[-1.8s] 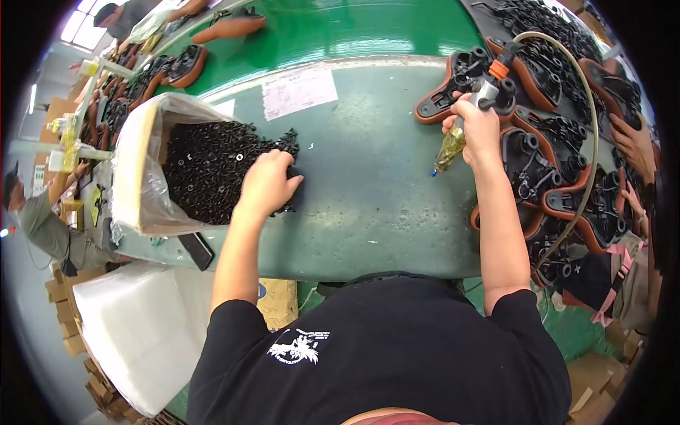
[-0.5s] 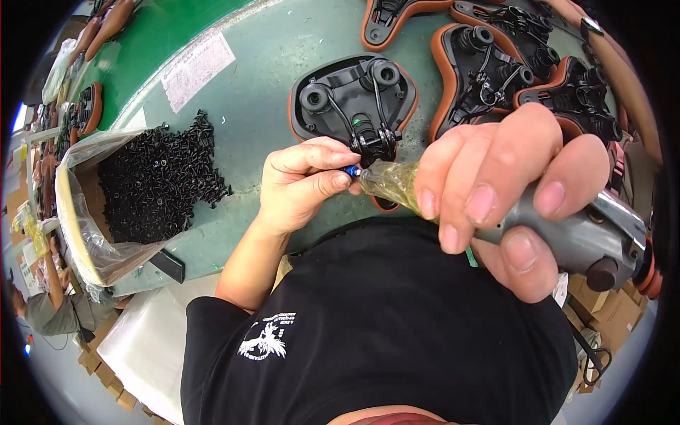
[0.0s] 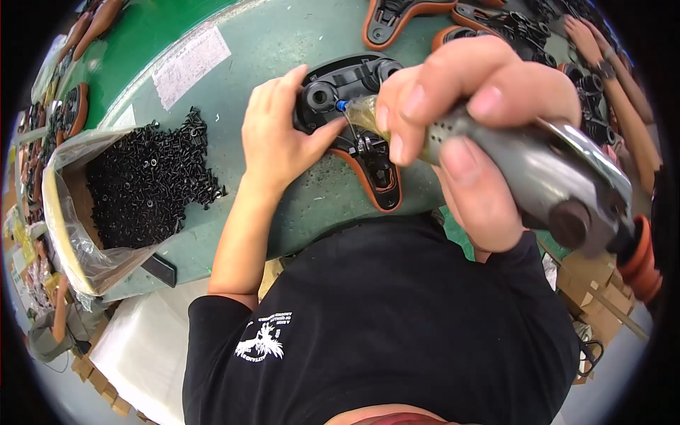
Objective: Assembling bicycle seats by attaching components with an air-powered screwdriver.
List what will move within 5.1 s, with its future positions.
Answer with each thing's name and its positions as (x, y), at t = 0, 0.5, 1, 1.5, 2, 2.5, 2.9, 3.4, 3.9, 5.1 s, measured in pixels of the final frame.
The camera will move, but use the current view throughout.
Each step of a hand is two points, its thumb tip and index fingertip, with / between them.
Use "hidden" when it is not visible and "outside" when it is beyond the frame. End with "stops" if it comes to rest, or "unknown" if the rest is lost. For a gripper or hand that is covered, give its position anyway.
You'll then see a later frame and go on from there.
air-powered screwdriver: (510, 165) (384, 115) (331, 117) (316, 157) (320, 112) (437, 184) (511, 188) (556, 231) (581, 224) (481, 106)
brown and black bicycle seat: (356, 119) (358, 117) (366, 119) (368, 124) (371, 122) (365, 128) (365, 128) (365, 128) (365, 128) (365, 144)
small black screw: hidden hidden hidden hidden hidden hidden hidden (369, 171) (385, 160) hidden
left hand: (329, 117)/(304, 69) (332, 105)/(299, 81) (340, 108)/(315, 86) (338, 111)/(316, 87) (342, 106)/(316, 88) (252, 134)/(238, 130) (203, 127)/(197, 128) (352, 162)/(371, 157) (386, 144)/(395, 152) (374, 119)/(367, 92)
right hand: (454, 163)/(504, 116) (347, 103)/(327, 50) (321, 93)/(300, 31) (313, 143)/(284, 116) (283, 101)/(296, 92) (450, 200)/(474, 131) (494, 192)/(519, 147) (556, 268)/(605, 233) (549, 255)/(601, 232) (430, 94)/(439, 55)

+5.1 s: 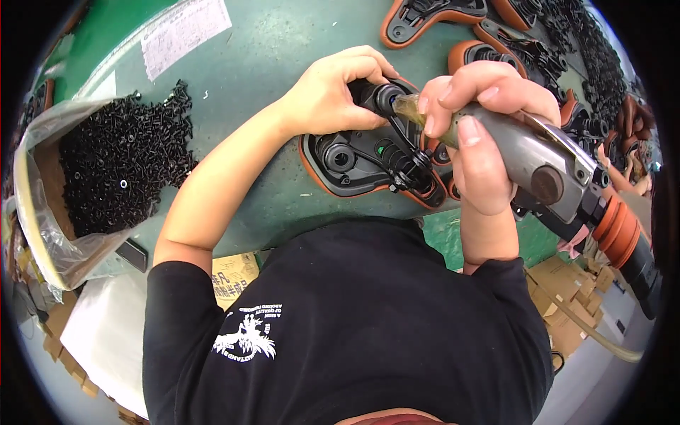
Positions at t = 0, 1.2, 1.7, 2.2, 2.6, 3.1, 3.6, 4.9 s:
air-powered screwdriver: (515, 154) (415, 49) (510, 196) (535, 323) (537, 321) (499, 241) (369, 181) (558, 291)
brown and black bicycle seat: (367, 149) (59, 61) stops
brown and black bicycle seat: (430, 15) (389, 12) (356, 125) (356, 125) (356, 125) (351, 120) (355, 123) (381, 138)
small black screw: hidden hidden hidden (338, 183) (418, 253) (322, 159) hidden hidden
left hand: (377, 120)/(376, 92) (196, 124)/(190, 117) (211, 121)/(213, 108) (331, 194)/(338, 167) (344, 183)/(340, 128) (325, 107)/(311, 86) (339, 106)/(318, 82) (372, 182)/(400, 170)
right hand: (464, 124)/(489, 91) (383, 56)/(386, 48) (461, 212)/(472, 177) (528, 335)/(592, 315) (503, 346)/(568, 365) (453, 220)/(511, 221) (300, 145)/(290, 127) (555, 330)/(597, 311)

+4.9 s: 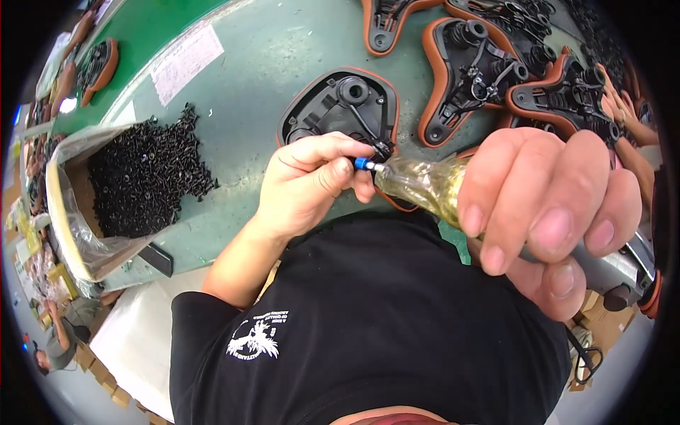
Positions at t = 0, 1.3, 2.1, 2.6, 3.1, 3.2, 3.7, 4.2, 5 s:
air-powered screwdriver: (531, 228) (437, 141) (530, 87) (410, 17) (416, 154) (443, 158) (473, 270) (476, 259) (415, 215)
brown and black bicycle seat: (340, 119) (334, 135) (195, 74) (83, 62) (83, 62) (83, 62) (83, 62) (83, 62) hidden
brown and black bicycle seat: (393, 17) (393, 17) (393, 17) outside (324, 126) (320, 132) (325, 125) (325, 125) (325, 131)
small black screw: hidden hidden hidden hidden hidden hidden (315, 190) (303, 191) (267, 170)
left hand: (338, 160)/(366, 147) (353, 115)/(357, 91) (163, 70)/(158, 62) (203, 138)/(197, 134) (195, 135)/(191, 133) (195, 133)/(189, 132) (307, 199)/(319, 180) (316, 190)/(295, 145) (297, 131)/(278, 103)
right hand: (547, 292)/(597, 245) (377, 117)/(374, 93) (490, 68)/(494, 39) (383, 6)/(388, 7) (397, 184)/(393, 167) (419, 185)/(415, 168) (506, 319)/(556, 259) (475, 319)/(516, 286) (456, 232)/(454, 184)

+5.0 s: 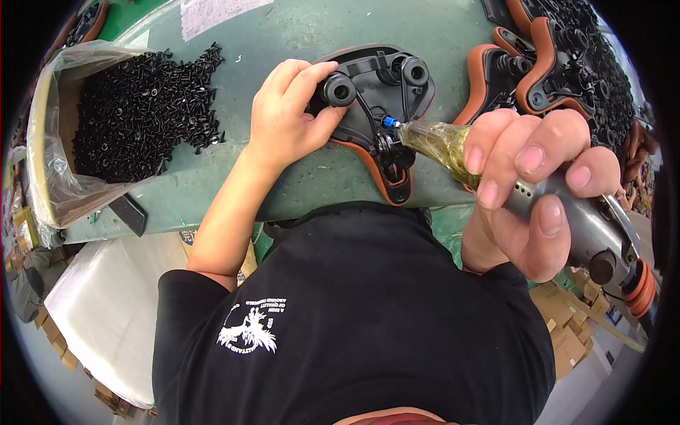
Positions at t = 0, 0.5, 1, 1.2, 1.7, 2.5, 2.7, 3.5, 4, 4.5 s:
air-powered screwdriver: (537, 202) (475, 148) (391, 130) (363, 145) (347, 179) (357, 124) (367, 137) (560, 211) (578, 242) (579, 253)
small black screw: (378, 119) (308, 102) hidden hidden hidden hidden hidden hidden hidden hidden
small black screw: hidden hidden hidden hidden hidden hidden hidden hidden (401, 169) (408, 147)
left hand: (335, 101)/(331, 66) (349, 106)/(330, 70) (347, 108)/(335, 78) (347, 110)/(334, 80) (350, 108)/(335, 81) (350, 104)/(338, 76) (349, 109)/(334, 81) (265, 58)/(265, 52) (395, 173)/(410, 157) (416, 169)/(425, 134)
right hand: (547, 223)/(598, 185) (479, 150)/(498, 89) (388, 130)/(413, 67) (357, 148)/(380, 88) (349, 170)/(349, 146) (318, 100)/(313, 78) (308, 116)/(296, 78) (563, 235)/(603, 202) (574, 274)/(615, 240) (553, 290)/(602, 278)

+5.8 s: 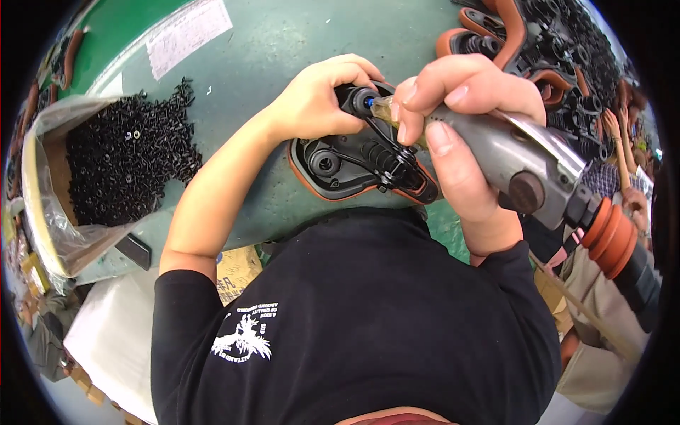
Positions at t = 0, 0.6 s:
air-powered screwdriver: (499, 154) (467, 127)
right hand: (431, 131)/(457, 97) (376, 106)/(384, 78)

